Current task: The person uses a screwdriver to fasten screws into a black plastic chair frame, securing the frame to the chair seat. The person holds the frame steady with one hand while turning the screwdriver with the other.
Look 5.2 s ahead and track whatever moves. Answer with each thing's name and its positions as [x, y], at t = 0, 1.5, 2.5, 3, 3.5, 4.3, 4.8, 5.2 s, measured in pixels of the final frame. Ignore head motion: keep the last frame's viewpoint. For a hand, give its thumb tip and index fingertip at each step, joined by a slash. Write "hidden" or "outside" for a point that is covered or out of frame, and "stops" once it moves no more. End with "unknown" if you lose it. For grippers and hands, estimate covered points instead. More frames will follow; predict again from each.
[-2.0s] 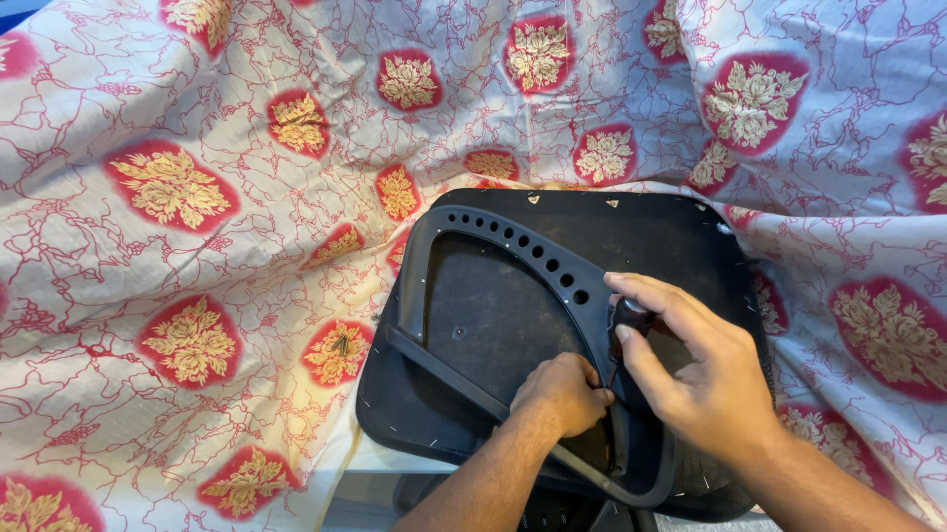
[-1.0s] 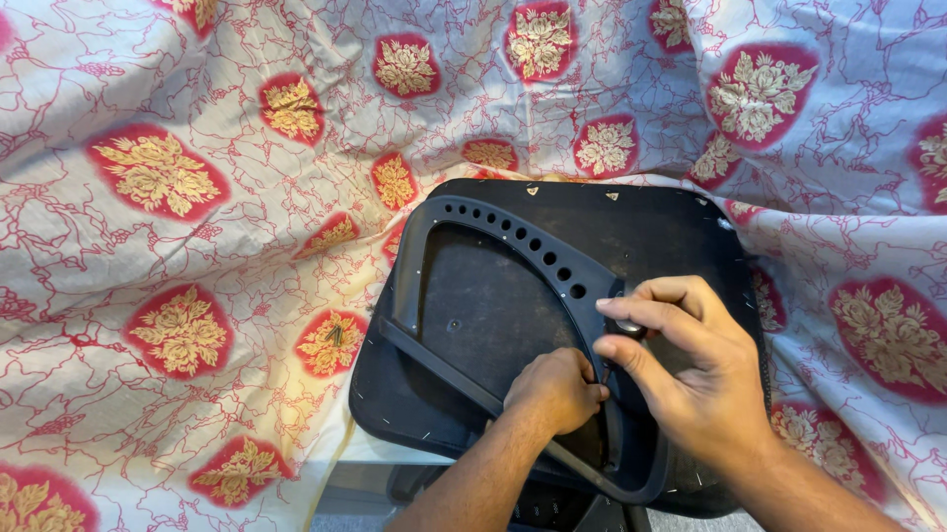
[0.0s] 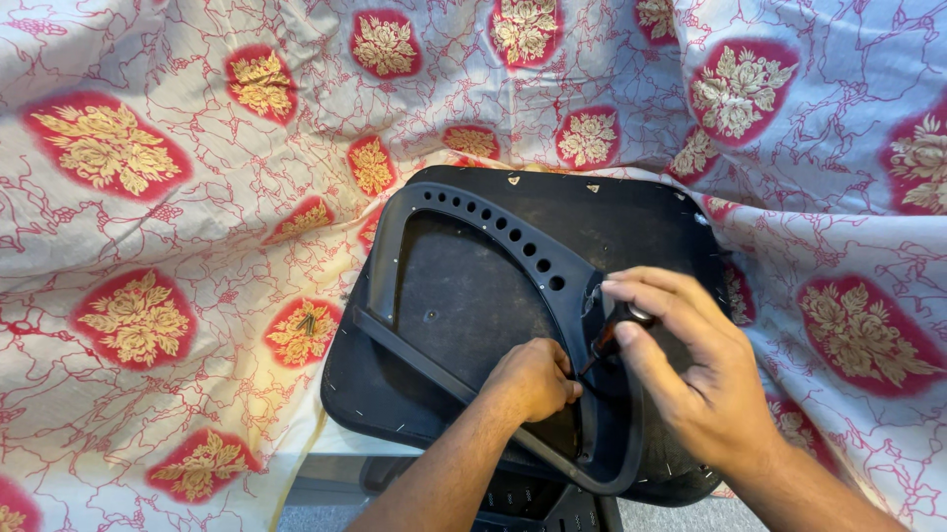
black and red screwdriver: [613, 334] [635, 329] [628, 332] [636, 333] [734, 299] [670, 389] stops
small silver screw: [579, 375] [589, 356] [589, 358] [592, 358] [593, 366] [595, 377] hidden hidden
left hand: [578, 390]/[566, 370] [585, 347]/[582, 351] [586, 352]/[581, 351] [587, 353]/[580, 349] [584, 351]/[578, 347] [598, 390]/[593, 374] [593, 385]/[582, 376] [593, 373]/[567, 362]
right hand: [627, 336]/[618, 295] [617, 348]/[636, 293] [631, 348]/[629, 291] [615, 348]/[627, 299] [695, 295]/[718, 220] [619, 379]/[623, 369] stops

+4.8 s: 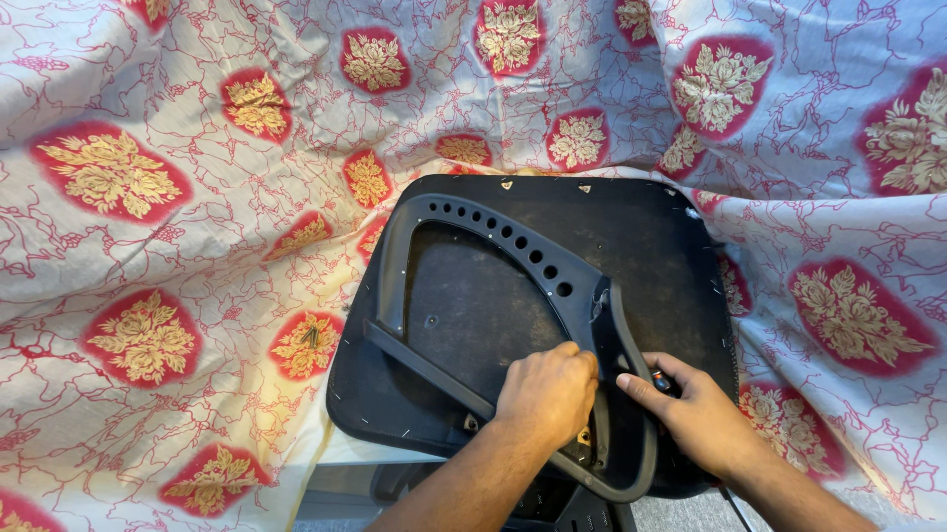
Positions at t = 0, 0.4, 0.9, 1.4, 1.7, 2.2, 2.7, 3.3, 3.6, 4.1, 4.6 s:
black and red screwdriver: [666, 387] [664, 384] [674, 388] [686, 387] [685, 388] [683, 407] [664, 435] [592, 510] [554, 498] [599, 342] [546, 351]
black plastic armrest frame with holes: [530, 259] [529, 256] [535, 257] [544, 254] [541, 255] [549, 264] [562, 280] [631, 358] [621, 381] [586, 399] [559, 414]
left hand: [594, 386]/[583, 378] [593, 374]/[568, 365] [333, 270]/[322, 272] [347, 315]/[343, 315] [335, 295]/[338, 295] [418, 322]/[388, 288] [414, 321]/[378, 293] [485, 262]/[481, 212] [509, 261]/[505, 207] [528, 499]/[507, 395] [508, 423]/[511, 405]
right hand: [619, 376]/[620, 375] [619, 372]/[620, 375] [629, 373]/[629, 380] [639, 370]/[640, 383] [638, 375]/[641, 388] [631, 397]/[636, 396] [612, 446]/[605, 379] outside/[515, 452] outside/[481, 451] [596, 326]/[584, 275] [543, 335]/[546, 295]

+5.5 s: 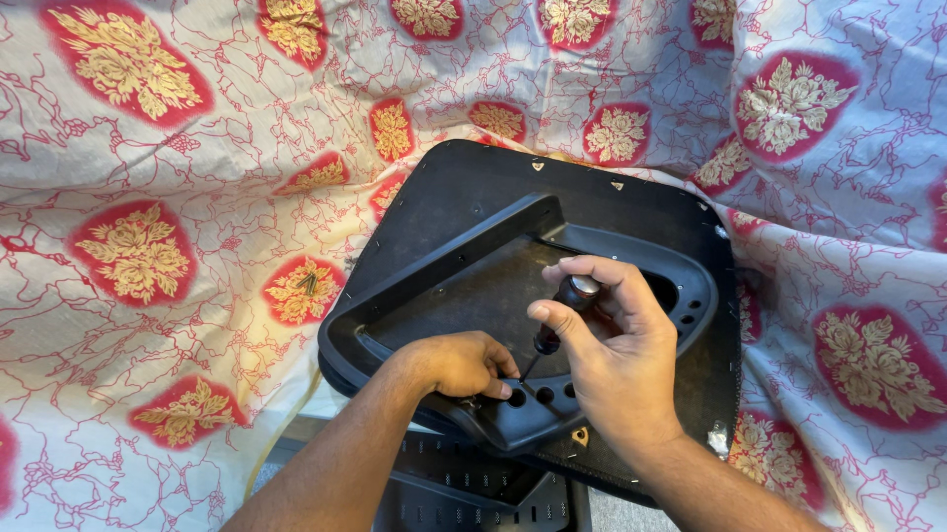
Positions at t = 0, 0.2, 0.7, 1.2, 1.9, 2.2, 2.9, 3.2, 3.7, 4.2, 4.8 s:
black and red screwdriver: [553, 330] [544, 330] [534, 320] [537, 324] [532, 321] [539, 322] [545, 321] [547, 319] [546, 321] [558, 311] [659, 372]
black plastic armrest frame with holes: [558, 399] [557, 397] [556, 400] [556, 401] [556, 400] [558, 399] [561, 395] [561, 394] [562, 394] [574, 397] [605, 374]
left hand: [510, 395]/[513, 379] [506, 395]/[509, 379] [508, 395]/[511, 378] [508, 395]/[511, 378] [507, 392]/[510, 375] [509, 394]/[512, 376] [510, 394]/[513, 376] [513, 393]/[516, 374] [517, 389]/[520, 371] [519, 388]/[519, 377] [497, 379]/[508, 371]
right hand: [537, 308]/[559, 271] [530, 311]/[545, 262] [525, 332]/[531, 276] [538, 329]/[546, 267] [528, 334]/[541, 259] [518, 335]/[524, 273] [529, 333]/[529, 268] [538, 325]/[537, 268] [550, 326]/[557, 258] [566, 308]/[578, 241] [623, 378]/[626, 331]

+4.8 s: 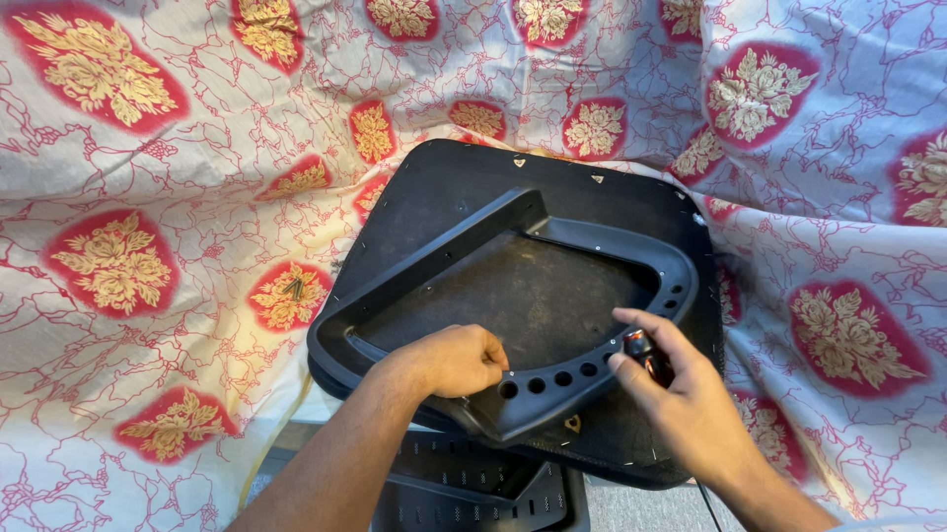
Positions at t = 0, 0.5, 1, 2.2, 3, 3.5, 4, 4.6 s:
black and red screwdriver: [648, 359] [615, 390] [614, 347] [535, 326] [534, 328] [547, 307] [688, 464] [622, 439]
black plastic armrest frame with holes: [596, 365] [570, 387] [575, 386] [556, 398] [552, 404] [572, 393] [600, 365] [603, 321]
small silver screw: [511, 374] [511, 374] [511, 374] [514, 381] [514, 381] [512, 381] [511, 378] [522, 352]
left hand: [491, 376]/[502, 368] [517, 403]/[511, 381] [513, 389]/[515, 379] [510, 391]/[510, 381] [512, 392]/[512, 382] [513, 390]/[513, 384] [508, 379]/[514, 377] [521, 352]/[523, 359]
right hand: [614, 367]/[615, 321] [569, 408]/[579, 347] [602, 356]/[595, 306] [536, 332]/[552, 270] [541, 348]/[523, 283] [553, 310]/[563, 235] [618, 405]/[633, 423] [616, 347]/[597, 379]

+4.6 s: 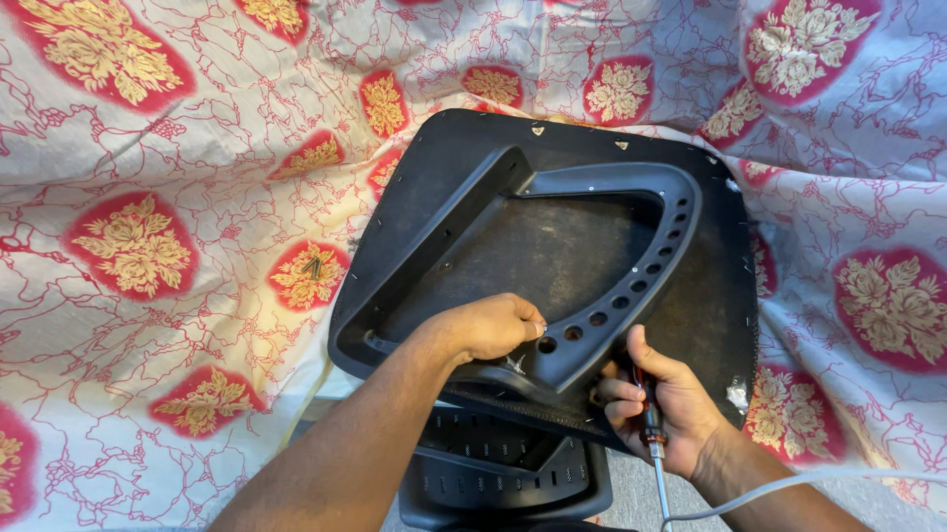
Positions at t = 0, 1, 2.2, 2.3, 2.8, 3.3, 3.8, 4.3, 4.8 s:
black and red screwdriver: [650, 418] [628, 406] [631, 404] [631, 405] [630, 404] [629, 405] [662, 412] [640, 280] [633, 223]
black plastic armrest frame with holes: [629, 296] [635, 287] [637, 284] [637, 285] [636, 284] [633, 285] [628, 289] [610, 305] [625, 287]
left hand: [542, 329]/[544, 336] [551, 329]/[550, 322] [562, 331]/[554, 307] [557, 329]/[555, 311] [548, 334]/[544, 321] [545, 330]/[551, 337] stops
right hand: [643, 323]/[623, 356] [610, 318]/[615, 340] [613, 316]/[613, 337] [612, 317]/[612, 336] [612, 317]/[613, 338] [612, 315]/[614, 340] [658, 320]/[656, 335] [629, 257]/[647, 195] [693, 166]/[681, 140]

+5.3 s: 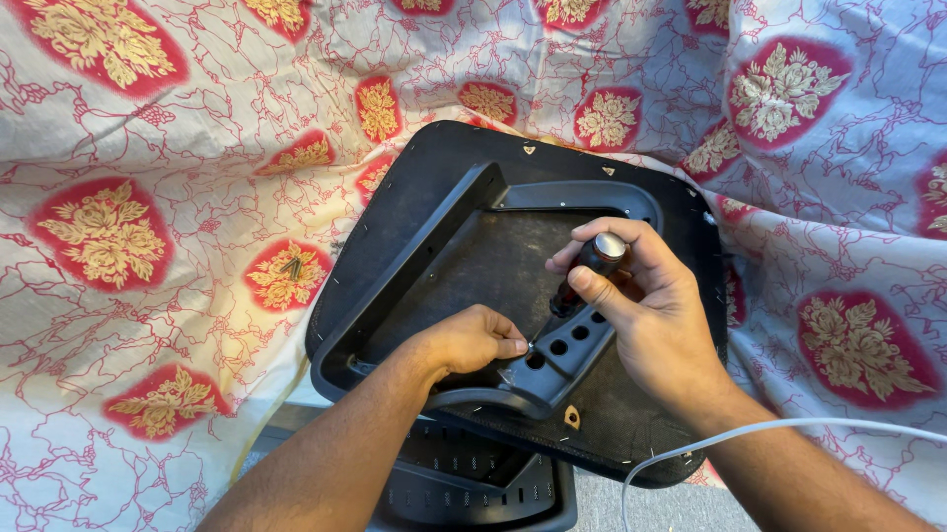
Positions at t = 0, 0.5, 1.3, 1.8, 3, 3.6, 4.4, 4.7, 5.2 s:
black and red screwdriver: [576, 288] [575, 287] [551, 292] [537, 285] [535, 279] [544, 282] [663, 303] [622, 333] [619, 343]
black plastic armrest frame with holes: [592, 325] [592, 327] [570, 351] [552, 377] [558, 366] [561, 365] [607, 313] [598, 327] [590, 340]
right hand: [573, 275]/[575, 240] [573, 273]/[577, 241] [554, 286]/[550, 238] [513, 313]/[519, 240] [520, 292]/[531, 227] [519, 305]/[529, 243] [649, 271]/[644, 227] [603, 335]/[596, 300] [601, 347]/[594, 309]

